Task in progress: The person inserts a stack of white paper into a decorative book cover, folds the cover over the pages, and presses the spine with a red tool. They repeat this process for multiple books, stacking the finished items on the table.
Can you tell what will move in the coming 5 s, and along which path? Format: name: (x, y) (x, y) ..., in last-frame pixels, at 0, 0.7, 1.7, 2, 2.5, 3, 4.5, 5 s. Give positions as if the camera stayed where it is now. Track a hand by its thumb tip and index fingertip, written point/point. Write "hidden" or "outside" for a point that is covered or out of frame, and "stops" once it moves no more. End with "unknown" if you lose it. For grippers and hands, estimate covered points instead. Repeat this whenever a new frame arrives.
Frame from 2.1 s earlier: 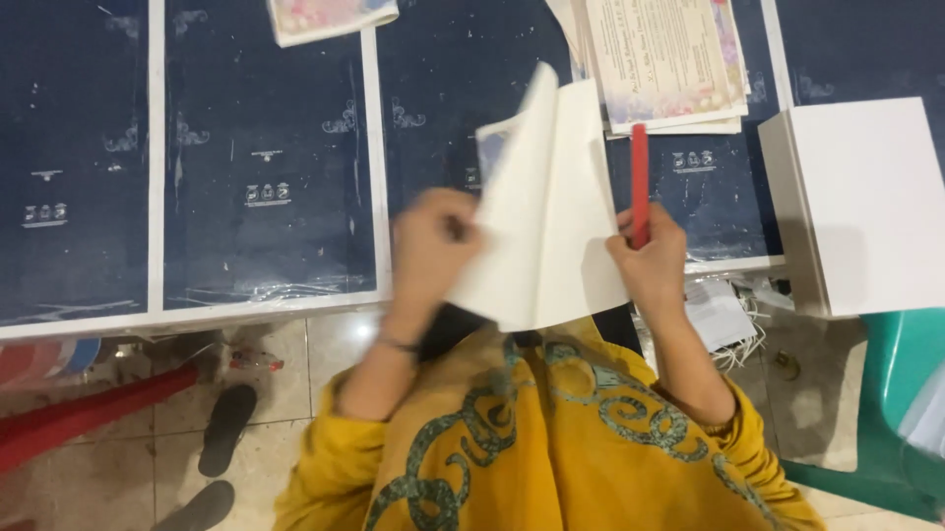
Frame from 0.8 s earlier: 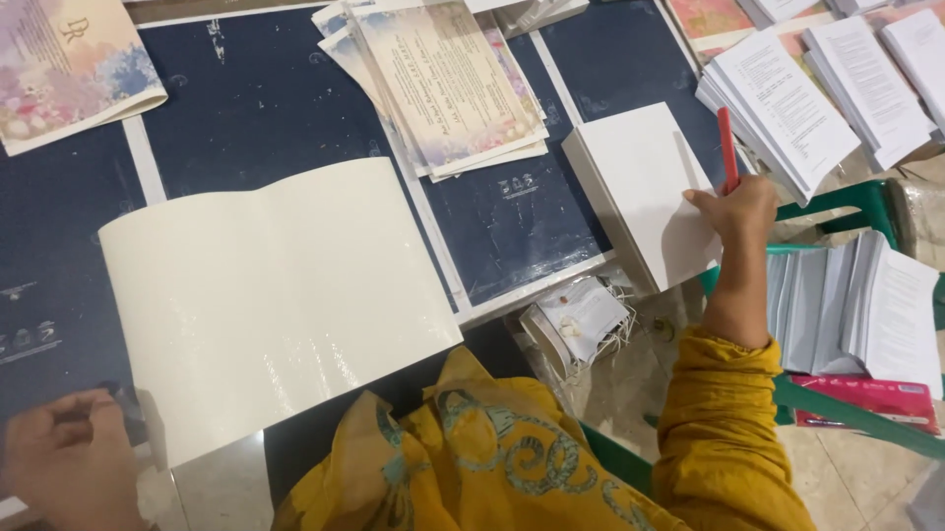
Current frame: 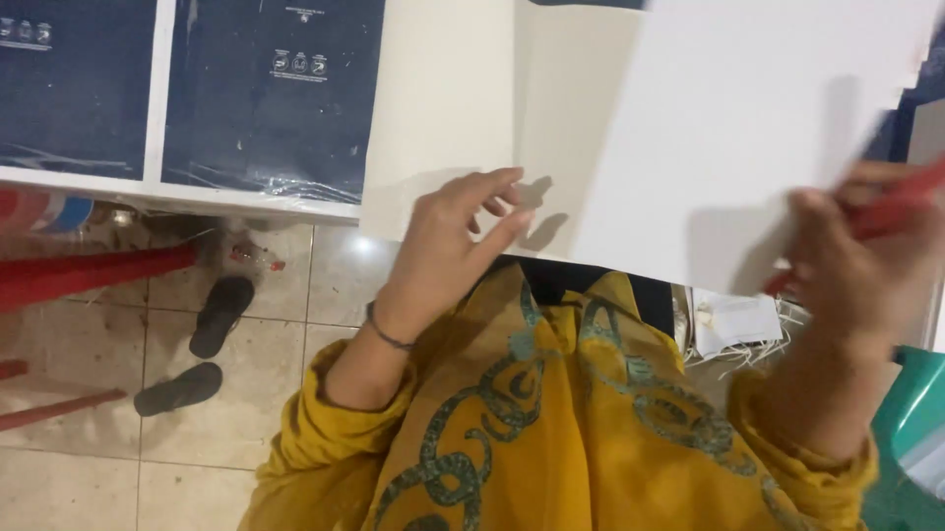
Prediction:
red stick tool: (871, 221) (755, 144) (676, 125) (733, 121) (664, 183) (572, 193) outside (797, 143)
floral printed book cover: (517, 118) (524, 116) (522, 130) (620, 126) (629, 124) (618, 133) outside outside
white paper insert: (746, 133) (622, 125) (592, 139) hidden hidden hidden hidden hidden
left hand: (526, 218)/(524, 172) (518, 224)/(522, 195) (417, 237)/(407, 194) (602, 194)/(608, 160) (644, 220)/(634, 140) (637, 323)/(663, 272) (556, 182)/(544, 128) outside
right hand: (811, 191)/(838, 194) (679, 165)/(703, 167) (651, 185)/(679, 180) (684, 168)/(698, 175) (651, 245)/(676, 185) (659, 183)/(664, 153) outside (756, 178)/(787, 176)

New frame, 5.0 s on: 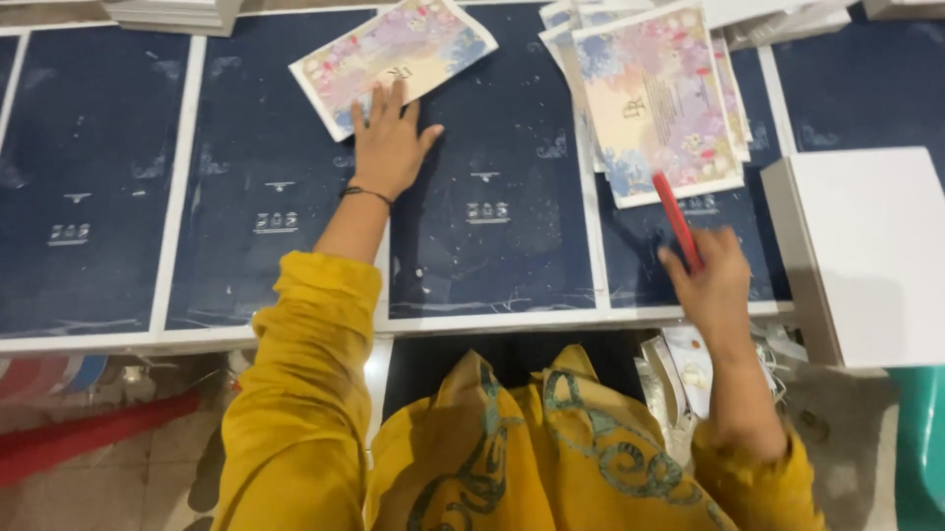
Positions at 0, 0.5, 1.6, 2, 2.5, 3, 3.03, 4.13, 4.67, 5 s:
red stick tool: (679, 224) (611, 224) (596, 298) (598, 302) (604, 311) (599, 311) (600, 312) (616, 269) (671, 257) outside
floral printed book cover: (393, 65) (444, 152) (502, 258) (498, 251) (488, 247) (491, 244) (492, 244) (474, 236) (460, 270) (460, 270)
left hand: (443, 131)/(416, 103) (355, 184)/(372, 183) (556, 341)/(541, 325) (551, 362)/(542, 332) (546, 357)/(538, 326) (550, 353)/(541, 322) (550, 353)/(541, 322) (355, 337)/(346, 332) (325, 376)/(323, 371) (342, 337)/(336, 332)
right hand: (659, 255)/(683, 250) (582, 257)/(584, 240) (559, 315)/(563, 304) (564, 312)/(566, 304) (563, 328)/(569, 327) (560, 336)/(564, 328) (560, 336)/(563, 329) (606, 321)/(619, 286) (661, 297)/(697, 301) (905, 260)/outside

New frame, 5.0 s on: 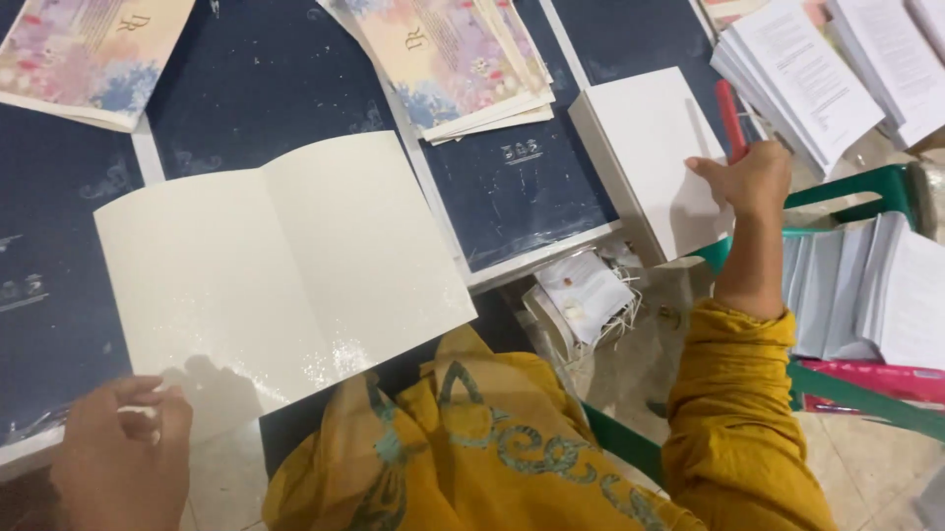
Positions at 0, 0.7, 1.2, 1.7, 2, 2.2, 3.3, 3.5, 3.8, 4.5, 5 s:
red stick tool: (732, 125) (654, 240) (476, 197) (464, 192) (438, 196) (435, 199) (451, 192) (364, 341) (301, 148) (457, 206) (559, 27)
floral printed book cover: (288, 280) (288, 280) (293, 266) (298, 264) (298, 268) (297, 271) (362, 241) (364, 239) (349, 247) (370, 245) (465, 73)
floral printed book cover: (89, 52) (89, 52) (89, 52) (89, 52) (89, 52) (89, 52) (89, 52) (89, 52) (89, 52) (89, 52) (96, 28)
white paper insert: (659, 159) (555, 175) (389, 233) (380, 238) (375, 245) (375, 249) hidden hidden hidden hidden hidden
left hand: (168, 400)/(158, 397) (302, 348)/(301, 329) (346, 339)/(329, 314) (342, 340)/(329, 305) (337, 351)/(329, 314) (351, 432)/(374, 404) (440, 363)/(449, 318) (447, 367)/(451, 354) (438, 366)/(442, 331) (388, 373)/(349, 319) (235, 119)/(186, 87)
right hand: (685, 158)/(741, 166) (598, 196)/(625, 167) (439, 241)/(451, 213) (437, 248)/(460, 227) (433, 255)/(462, 239) (439, 257)/(458, 238) (480, 226)/(469, 196) (375, 365)/(335, 351) (313, 215)/(317, 208) (433, 264)/(445, 237) (537, 82)/(545, 62)

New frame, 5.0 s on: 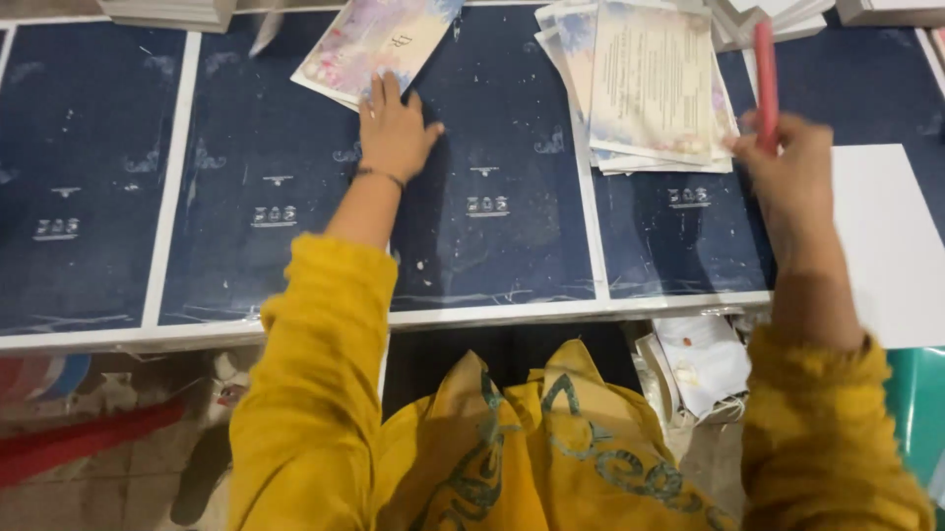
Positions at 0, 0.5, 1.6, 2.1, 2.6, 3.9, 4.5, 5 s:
red stick tool: (766, 91) (652, 252) (651, 309) (623, 267) outside (730, 253) (660, 244) (625, 230)
floral printed book cover: (378, 44) (515, 139) (507, 262) (517, 265) (475, 249) stops
white paper insert: hidden hidden hidden hidden (854, 244) (612, 233) (557, 241) (543, 243)
left hand: (442, 125)/(414, 93) (453, 168)/(437, 174) (589, 319)/(574, 320) (412, 316)/(405, 297) (326, 336)/(328, 333) (511, 314)/(496, 271) (491, 322)/(491, 299) (477, 325)/(478, 303)
right hand: (726, 139)/(740, 122) (657, 237)/(607, 242) (597, 318)/(591, 314) (621, 318)/(633, 283) (868, 258)/outside (669, 265)/(680, 278) (609, 268)/(621, 261) (596, 283)/(617, 272)

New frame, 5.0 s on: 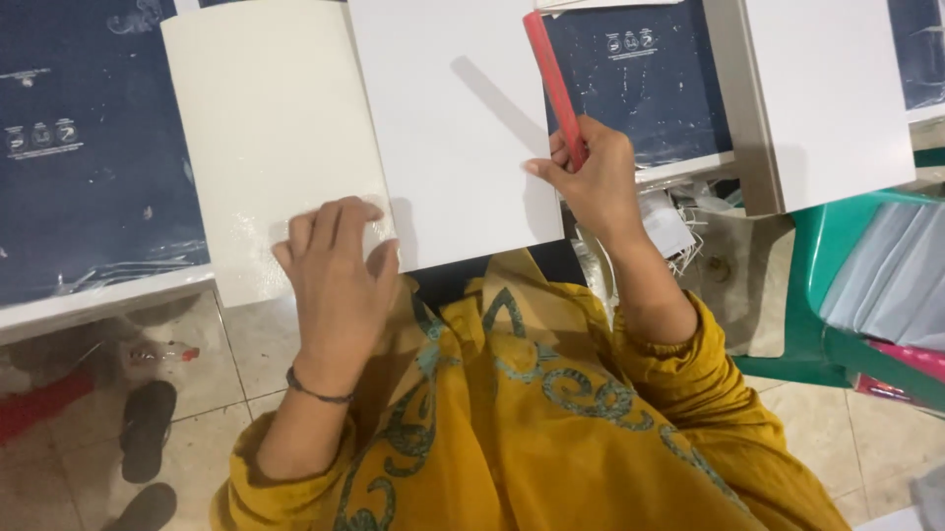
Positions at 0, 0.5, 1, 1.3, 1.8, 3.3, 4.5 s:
red stick tool: (557, 94) (507, 82) (501, 148) (501, 148) (407, 222) outside (535, 192)
floral printed book cover: (369, 140) (352, 126) (419, 114) (418, 112) (430, 119) outside outside
floral printed book cover: outside outside outside outside outside outside (419, 103)
white paper insert: (458, 125) (433, 116) hidden hidden hidden hidden hidden
left hand: (388, 247)/(383, 220) (327, 239)/(313, 204) (480, 197)/(456, 131) (479, 203)/(459, 138) (523, 272)/(518, 237) outside (505, 232)/(463, 233)
right hand: (527, 170)/(550, 153) (502, 154)/(523, 140) (509, 209)/(514, 151) (508, 211)/(515, 153) (389, 177)/(447, 202) (647, 50)/(645, 34) (497, 220)/(495, 204)

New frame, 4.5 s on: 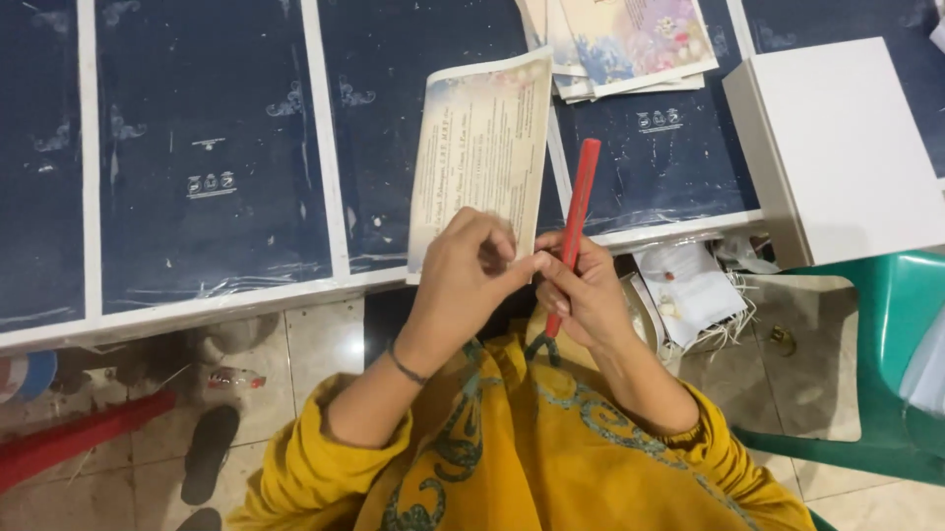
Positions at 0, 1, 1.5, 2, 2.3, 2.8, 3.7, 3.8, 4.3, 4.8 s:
red stick tool: (571, 236) (574, 234) (569, 229) (576, 213) (579, 174) (808, 111) (753, 217) (680, 171) (594, 153) (562, 152)
floral printed book cover: (480, 165) (481, 171) (493, 174) (487, 188) (431, 182) (416, 206) stops
white paper insert: hidden hidden hidden hidden hidden (853, 152) (655, 154) (563, 169) (502, 184) (490, 190)
left hand: (543, 262)/(509, 262) (532, 300)/(523, 268) (505, 258)/(503, 249) (501, 239)/(495, 240) (295, 229)/(288, 219) (270, 287)/(259, 279) (430, 264)/(429, 239) (451, 266)/(432, 225) (443, 278)/(432, 250) (430, 275)/(433, 254)
right hand: (538, 258)/(537, 246) (538, 255)/(542, 250) (511, 276)/(529, 268) (544, 275)/(550, 256) (578, 235)/(594, 200) (760, 161)/(799, 154) (711, 179)/(740, 158) (625, 180)/(642, 225) (554, 193)/(568, 178) (548, 214)/(569, 197)

